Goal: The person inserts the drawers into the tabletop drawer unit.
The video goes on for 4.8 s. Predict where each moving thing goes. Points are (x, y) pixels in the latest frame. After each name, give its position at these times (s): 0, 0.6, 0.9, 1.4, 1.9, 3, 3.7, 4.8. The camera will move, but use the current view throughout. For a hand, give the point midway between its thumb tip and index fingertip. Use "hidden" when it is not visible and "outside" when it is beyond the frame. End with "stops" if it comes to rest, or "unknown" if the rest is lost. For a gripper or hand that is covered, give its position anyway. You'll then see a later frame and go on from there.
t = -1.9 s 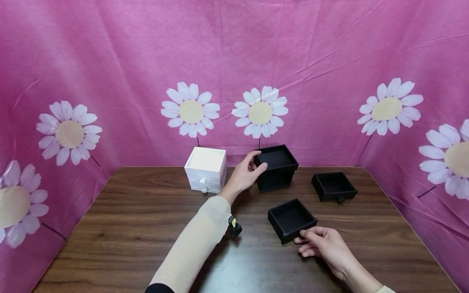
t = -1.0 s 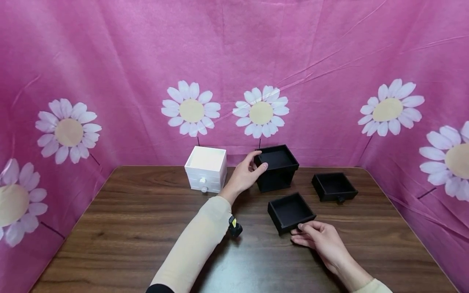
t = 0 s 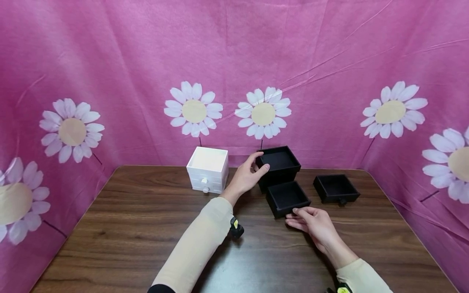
small black drawer with knob: (288, 199) (286, 196) (285, 196) (284, 195) (283, 194) (282, 192) (281, 189) (279, 186)
right hand: (298, 213) (296, 211) (295, 210) (293, 208) (291, 209) (290, 202) (288, 198) (284, 191)

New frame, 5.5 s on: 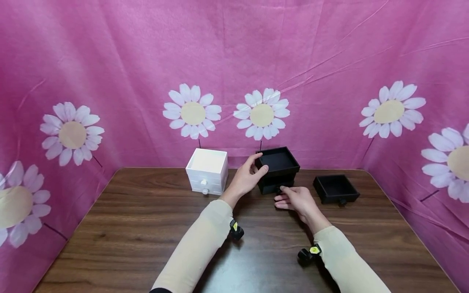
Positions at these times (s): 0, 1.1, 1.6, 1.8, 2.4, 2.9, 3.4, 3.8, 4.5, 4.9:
right hand: (286, 191) (304, 198) (318, 203) (326, 205) (342, 207) (356, 208) (353, 205) stops

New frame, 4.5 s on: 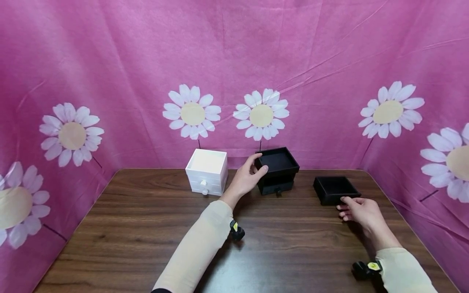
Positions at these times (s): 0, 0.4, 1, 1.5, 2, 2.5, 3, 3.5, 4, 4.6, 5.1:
small black drawer with knob: (337, 190) (338, 193) (337, 197) (333, 198) (328, 200) (322, 199) (314, 199) (306, 198) (301, 197) (295, 195) (289, 193)
right hand: (350, 202) (350, 204) (349, 209) (345, 212) (340, 214) (333, 213) (325, 213) (317, 212) (312, 211) (306, 209) (300, 207)

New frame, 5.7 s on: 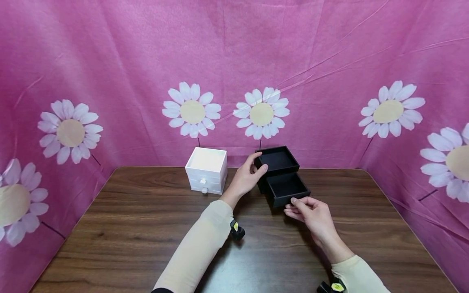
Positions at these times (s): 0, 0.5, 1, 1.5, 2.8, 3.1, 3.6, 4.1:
small black drawer with knob: (287, 190) (285, 188) (286, 188) (287, 188) (284, 185) (283, 183) (281, 182) (280, 181)
right hand: (296, 203) (295, 202) (295, 202) (296, 201) (291, 194) (290, 191) (287, 186) (287, 183)

